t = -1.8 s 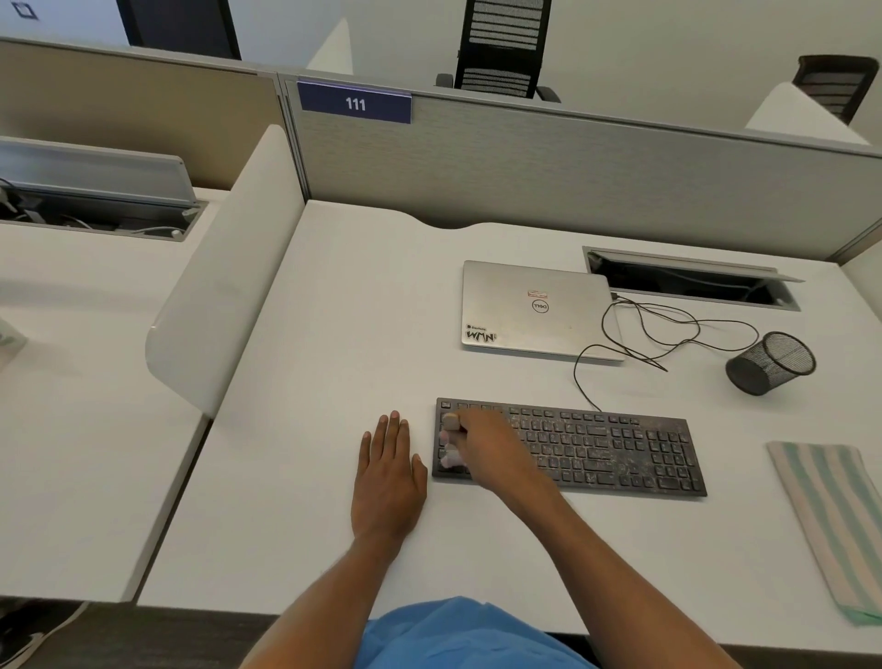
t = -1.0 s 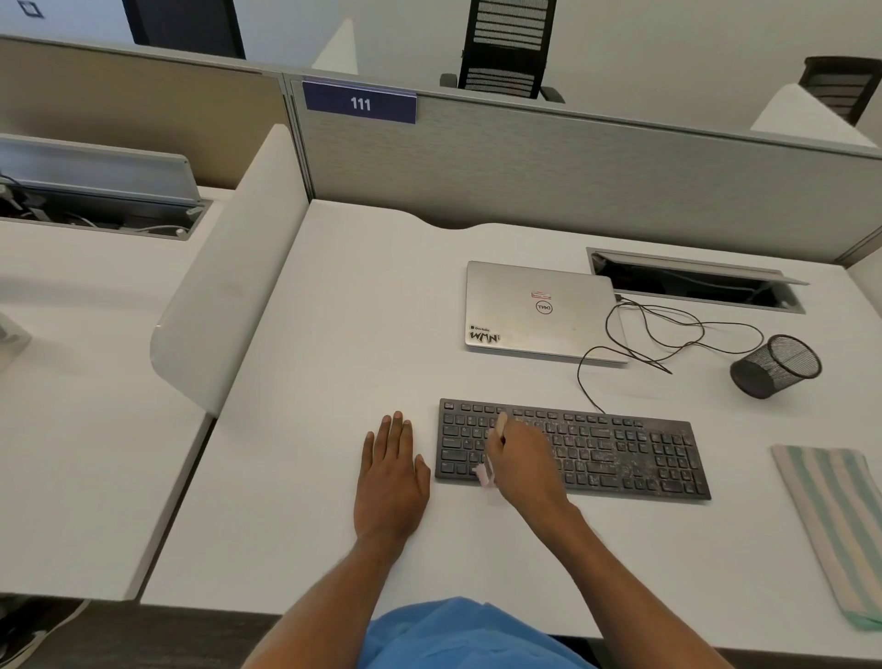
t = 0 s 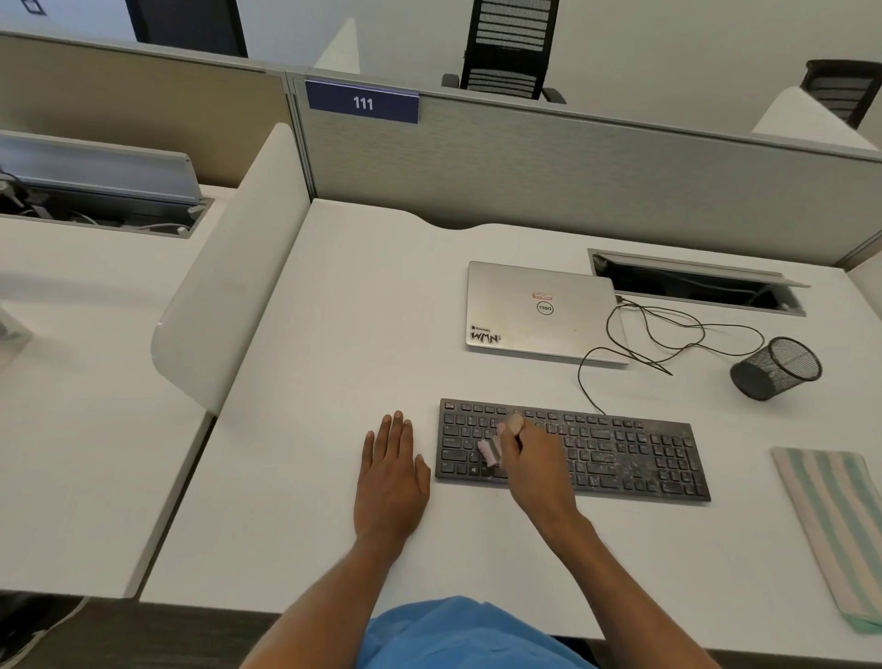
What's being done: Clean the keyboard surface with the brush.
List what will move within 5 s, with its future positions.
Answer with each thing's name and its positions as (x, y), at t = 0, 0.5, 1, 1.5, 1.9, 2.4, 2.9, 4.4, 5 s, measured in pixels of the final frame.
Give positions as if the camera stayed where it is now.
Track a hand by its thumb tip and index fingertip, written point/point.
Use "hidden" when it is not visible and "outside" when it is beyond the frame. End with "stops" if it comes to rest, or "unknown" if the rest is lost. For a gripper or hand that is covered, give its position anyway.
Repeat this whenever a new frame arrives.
small brush with wooden handle and pink bristles: (500, 441) (509, 452) (502, 453) (468, 443) (509, 450) (488, 449) (534, 392) stops
right hand: (508, 425)/(512, 458) (516, 439)/(516, 469) (511, 435)/(512, 466) (463, 434)/(461, 453) (516, 440)/(501, 452) (495, 442)/(484, 458) (536, 375)/(538, 393) (539, 383)/(528, 390) (541, 378)/(546, 405)

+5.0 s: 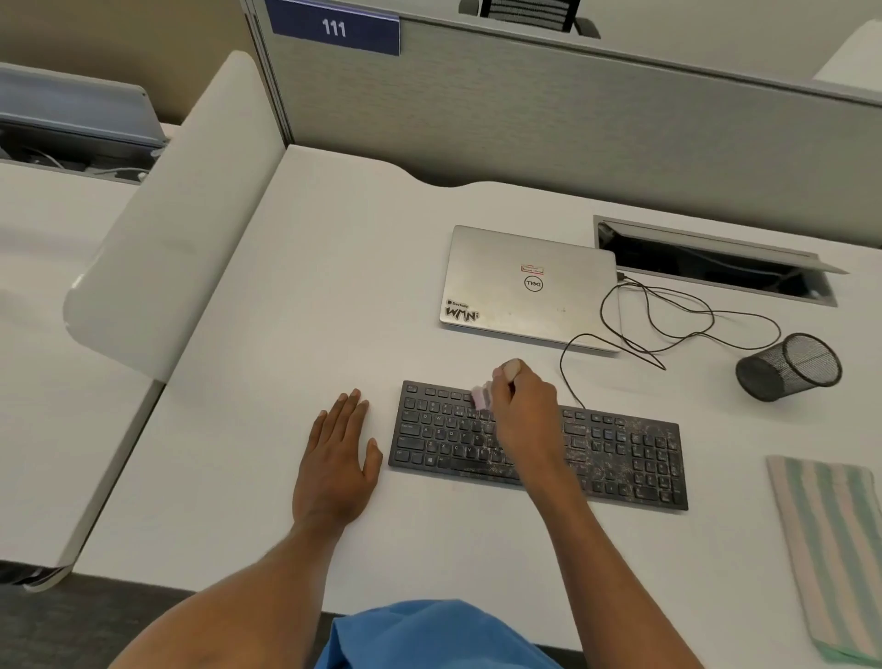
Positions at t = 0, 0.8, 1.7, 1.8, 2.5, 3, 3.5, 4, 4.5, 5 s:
small brush with wooden handle and pink bristles: (492, 389) (490, 387) (474, 395) (478, 405) (482, 391) (435, 397) (471, 397) (496, 402) (493, 410) (492, 416)
right hand: (504, 372)/(507, 402) (500, 366)/(497, 398) (482, 379)/(488, 410) (484, 375)/(487, 409) (489, 378)/(495, 409) (439, 387)/(434, 404) (478, 399)/(460, 409) (504, 403)/(486, 403) (495, 405)/(480, 417) (497, 402)/(487, 422)

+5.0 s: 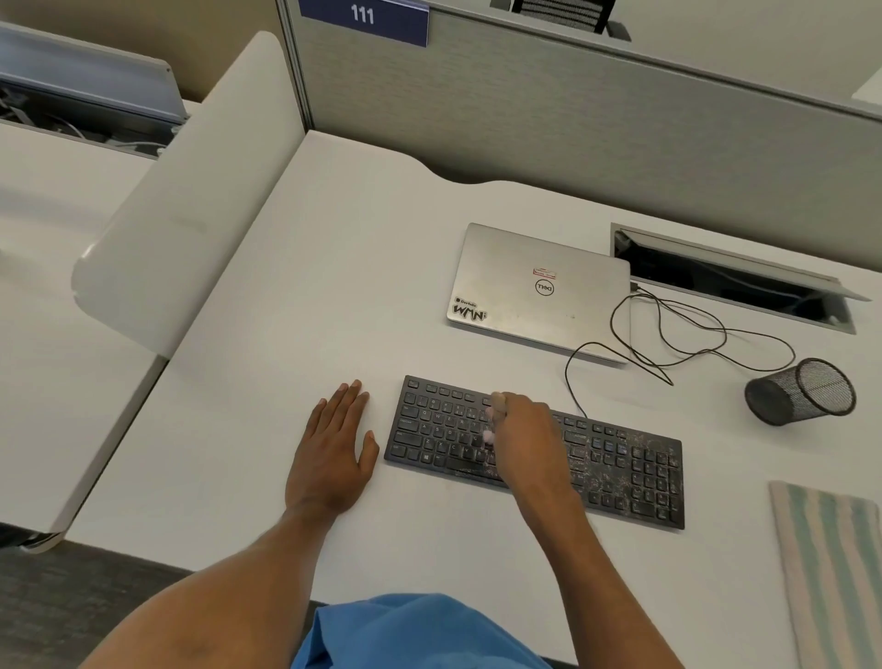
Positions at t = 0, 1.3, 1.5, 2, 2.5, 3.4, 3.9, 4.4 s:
small brush with wooden handle and pink bristles: (492, 419) (466, 417) (469, 445) (476, 446) (477, 438) (440, 444) (479, 432) (484, 446)
right hand: (498, 405)/(487, 424) (478, 403)/(474, 439) (479, 412)/(477, 452) (485, 412)/(485, 456) (487, 431)/(469, 446) (448, 439)/(436, 454) (487, 414)/(482, 442) (493, 423)/(482, 458)

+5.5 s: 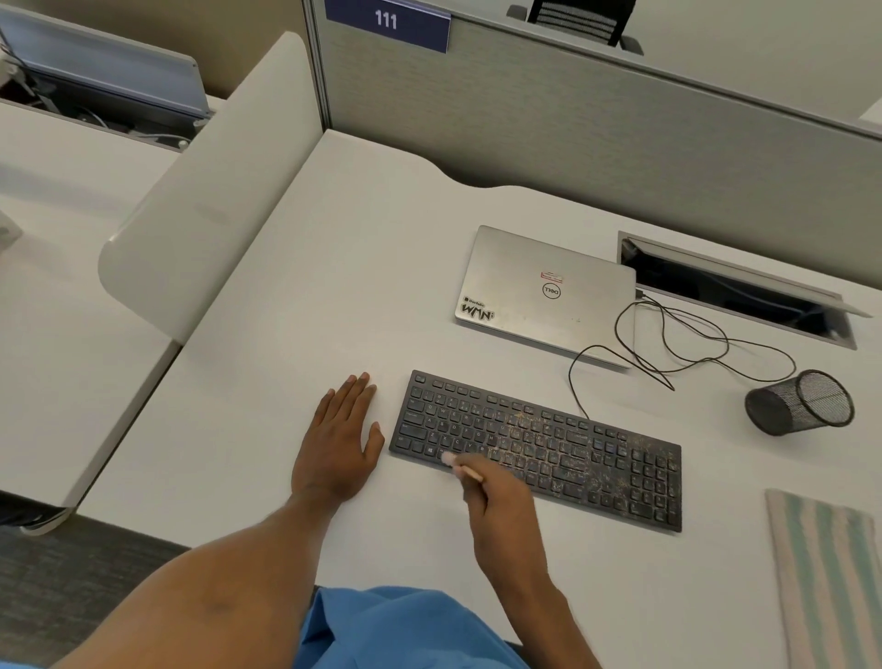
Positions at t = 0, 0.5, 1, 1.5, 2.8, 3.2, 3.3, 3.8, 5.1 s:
small brush with wooden handle and pink bristles: (460, 466) (516, 491) (501, 484) (443, 449) (480, 448) (477, 443) (487, 448) (489, 450) (509, 412)
left hand: (371, 424)/(368, 385) (371, 424)/(369, 386) (371, 424)/(368, 386) (371, 425)/(368, 385) (371, 425)/(368, 385) (373, 426)/(369, 386) (373, 426)/(370, 386) (370, 427)/(368, 388) (427, 429)/(424, 386)
right hand: (460, 473)/(445, 470) (524, 504)/(503, 497) (515, 496)/(491, 484) (455, 458)/(440, 458) (493, 446)/(480, 465) (489, 444)/(479, 465) (494, 447)/(479, 467) (497, 444)/(480, 450) (525, 386)/(520, 411)

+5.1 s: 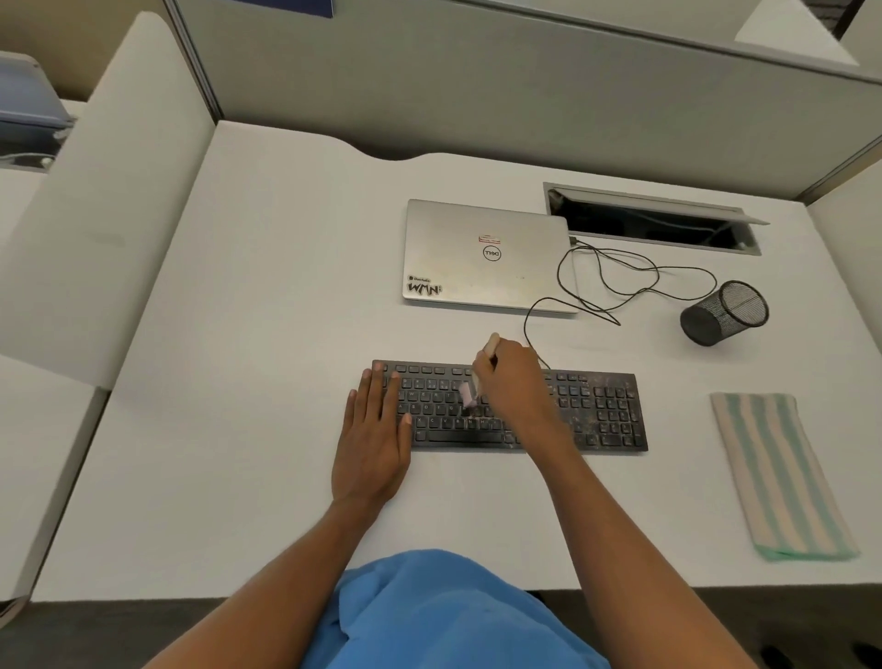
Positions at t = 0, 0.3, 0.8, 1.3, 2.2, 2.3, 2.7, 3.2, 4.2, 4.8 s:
small brush with wooden handle and pink bristles: (477, 379) (484, 357) (461, 372) (464, 380) (462, 377) (464, 388) (465, 374) (461, 376) (463, 399) (462, 413)
right hand: (486, 351)/(487, 376) (494, 339)/(490, 365) (469, 356)/(466, 377) (477, 365)/(478, 395) (474, 360)/(474, 388) (474, 369)/(476, 398) (477, 359)/(477, 390) (469, 358)/(472, 388) (471, 381)/(474, 414) (470, 397)/(472, 426)

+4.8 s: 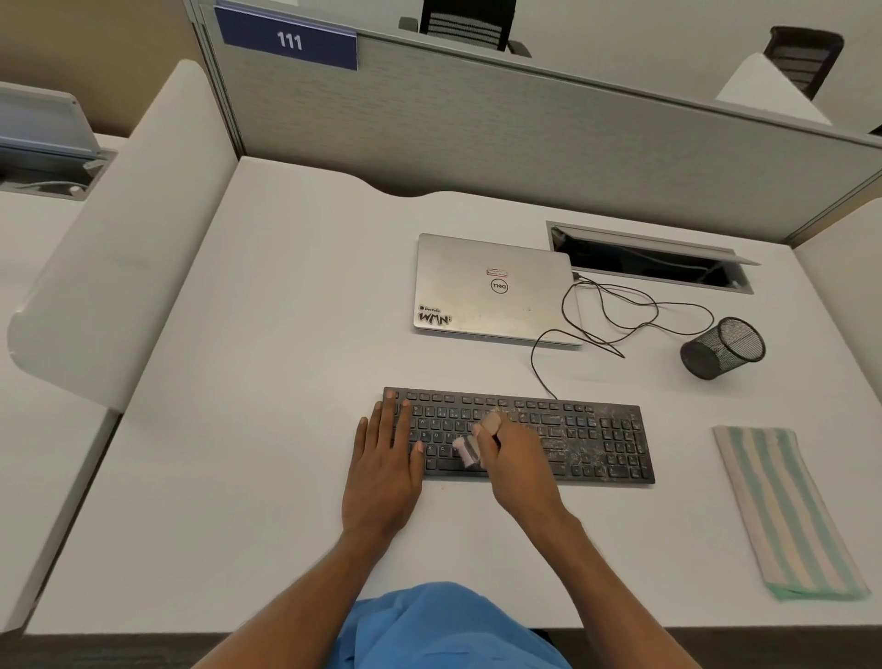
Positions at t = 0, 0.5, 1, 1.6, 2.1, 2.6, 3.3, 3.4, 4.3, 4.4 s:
small brush with wooden handle and pink bristles: (475, 440) (446, 452) (477, 431) (497, 430) (517, 432) (476, 419) (492, 391) (500, 405) (524, 383) (530, 382)
right hand: (483, 424)/(485, 453) (453, 451)/(448, 464) (483, 423)/(478, 443) (503, 424)/(489, 431) (521, 419)/(503, 423) (486, 412)/(472, 418) (502, 373)/(502, 401) (509, 378)/(512, 407) (529, 369)/(523, 383) (528, 364)/(525, 378)

